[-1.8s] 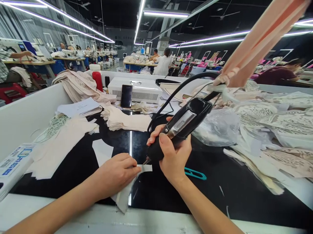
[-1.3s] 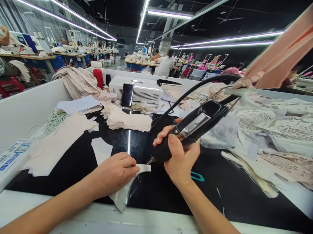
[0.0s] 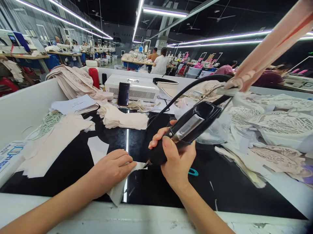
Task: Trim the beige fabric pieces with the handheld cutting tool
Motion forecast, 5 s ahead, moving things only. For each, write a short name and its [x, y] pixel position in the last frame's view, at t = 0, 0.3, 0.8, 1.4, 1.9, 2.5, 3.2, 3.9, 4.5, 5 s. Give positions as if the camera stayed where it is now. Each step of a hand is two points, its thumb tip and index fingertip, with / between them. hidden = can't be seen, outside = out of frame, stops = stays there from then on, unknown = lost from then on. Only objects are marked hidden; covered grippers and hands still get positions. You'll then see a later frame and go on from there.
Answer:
black handheld cutting tool: [184, 131] [192, 137] [198, 145] [188, 136] [171, 132] [164, 130] [173, 139] [166, 129] [163, 126] [190, 127]
beige fabric piece: [114, 173] [113, 166] [112, 162] [113, 163] [114, 162] [114, 162] [115, 165] [115, 163] [114, 162] [123, 164]
left hand: [130, 167]/[136, 166] [118, 169]/[135, 164] [115, 173]/[129, 171] [134, 194]/[135, 173] [133, 195]/[135, 174] [130, 194]/[136, 176] [125, 202]/[130, 182] [126, 203]/[131, 182] [114, 183]/[127, 176] [118, 165]/[119, 164]
right hand: [161, 135]/[171, 125] [161, 142]/[175, 134] [161, 148]/[179, 141] [156, 139]/[172, 132] [147, 135]/[157, 132] [142, 134]/[152, 131] [144, 143]/[158, 136] [140, 133]/[153, 125] [139, 132]/[150, 128] [154, 132]/[172, 122]

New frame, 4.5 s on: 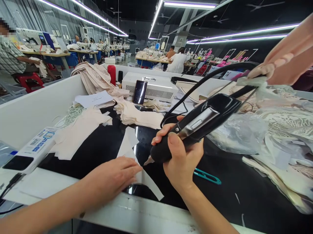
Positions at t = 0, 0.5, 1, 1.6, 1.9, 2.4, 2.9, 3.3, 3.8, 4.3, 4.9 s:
black handheld cutting tool: [193, 127] [228, 131] [244, 151] [234, 151] [236, 151] [240, 153] [241, 151] [243, 152] [229, 142] [222, 137] [226, 145]
beige fabric piece: [130, 157] [137, 161] [132, 167] [130, 163] [130, 163] [129, 162] [128, 161] [128, 161] [127, 161] [127, 161] [129, 175]
left hand: [129, 177]/[143, 173] [132, 161]/[134, 160] [132, 158]/[129, 164] [153, 181]/[160, 182] [146, 177]/[157, 177] [151, 182]/[155, 176] [147, 181]/[155, 176] [146, 181]/[156, 177] [147, 181]/[157, 177] [145, 181]/[157, 177] [152, 213]/[160, 187]
right hand: [165, 131]/[176, 128] [182, 132]/[203, 124] [192, 145]/[219, 139] [188, 148]/[216, 139] [187, 148]/[218, 138] [189, 149]/[219, 140] [189, 149]/[218, 140] [194, 147]/[216, 143] [186, 138]/[207, 134] [181, 135]/[203, 130] [181, 141]/[204, 135]

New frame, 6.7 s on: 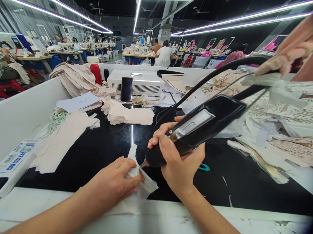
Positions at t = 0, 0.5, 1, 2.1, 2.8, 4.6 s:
black handheld cutting tool: [194, 129] [190, 130] [191, 130] [173, 119] [209, 129] [206, 98]
beige fabric piece: [128, 195] [125, 193] [125, 195] [126, 194] [121, 196] [132, 171]
left hand: [134, 185]/[143, 177] [134, 166]/[138, 165] [126, 168]/[134, 167] [126, 170]/[135, 167] [123, 166]/[130, 165] [136, 159]/[139, 157]
right hand: [154, 134]/[176, 125] [152, 133]/[174, 125] [151, 135]/[173, 128] [143, 123]/[160, 119] [164, 131]/[188, 125] unknown

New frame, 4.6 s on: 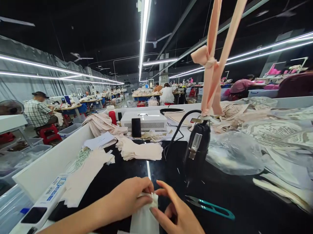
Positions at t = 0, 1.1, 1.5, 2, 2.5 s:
beige fabric piece: [145, 216] [137, 142] [137, 148] [137, 150] [139, 151]
left hand: [148, 201]/[151, 197] [126, 138]/[127, 138] [122, 151]/[126, 152] [130, 139]/[134, 138] [135, 151]/[135, 145]

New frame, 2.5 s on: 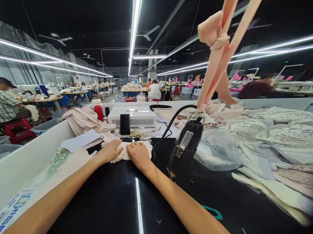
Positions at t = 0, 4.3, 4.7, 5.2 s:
beige fabric piece: hidden [121, 205] [107, 209] [109, 223]
left hand: [123, 150]/[123, 142] [96, 209]/[97, 214] [62, 233]/[83, 223] [130, 214]/[137, 212]
right hand: [126, 153]/[127, 147] [132, 173]/[132, 178] [133, 203]/[129, 206] outside

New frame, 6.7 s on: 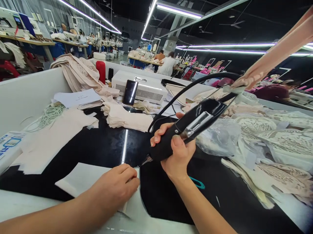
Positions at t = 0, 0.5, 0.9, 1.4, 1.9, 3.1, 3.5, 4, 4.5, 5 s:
black handheld cutting tool: [186, 129] [189, 130] [193, 128] [198, 130] [199, 133] [191, 130] [192, 131] [189, 131] [187, 133] [183, 134]
left hand: [132, 181]/[134, 189] [134, 181]/[136, 188] [135, 182]/[135, 189] [137, 182]/[136, 189] [136, 183]/[136, 188] [131, 187]/[138, 181] [131, 189]/[139, 182] [131, 188]/[138, 181] [131, 185]/[138, 180] [132, 185]/[137, 178]
right hand: [170, 131]/[176, 117] [178, 135]/[175, 117] [175, 134]/[173, 122] [180, 134]/[176, 123] [175, 140]/[174, 125] [174, 139]/[173, 122] [177, 139]/[175, 122] [168, 138]/[172, 124] [164, 139]/[169, 127] [161, 144]/[164, 125]

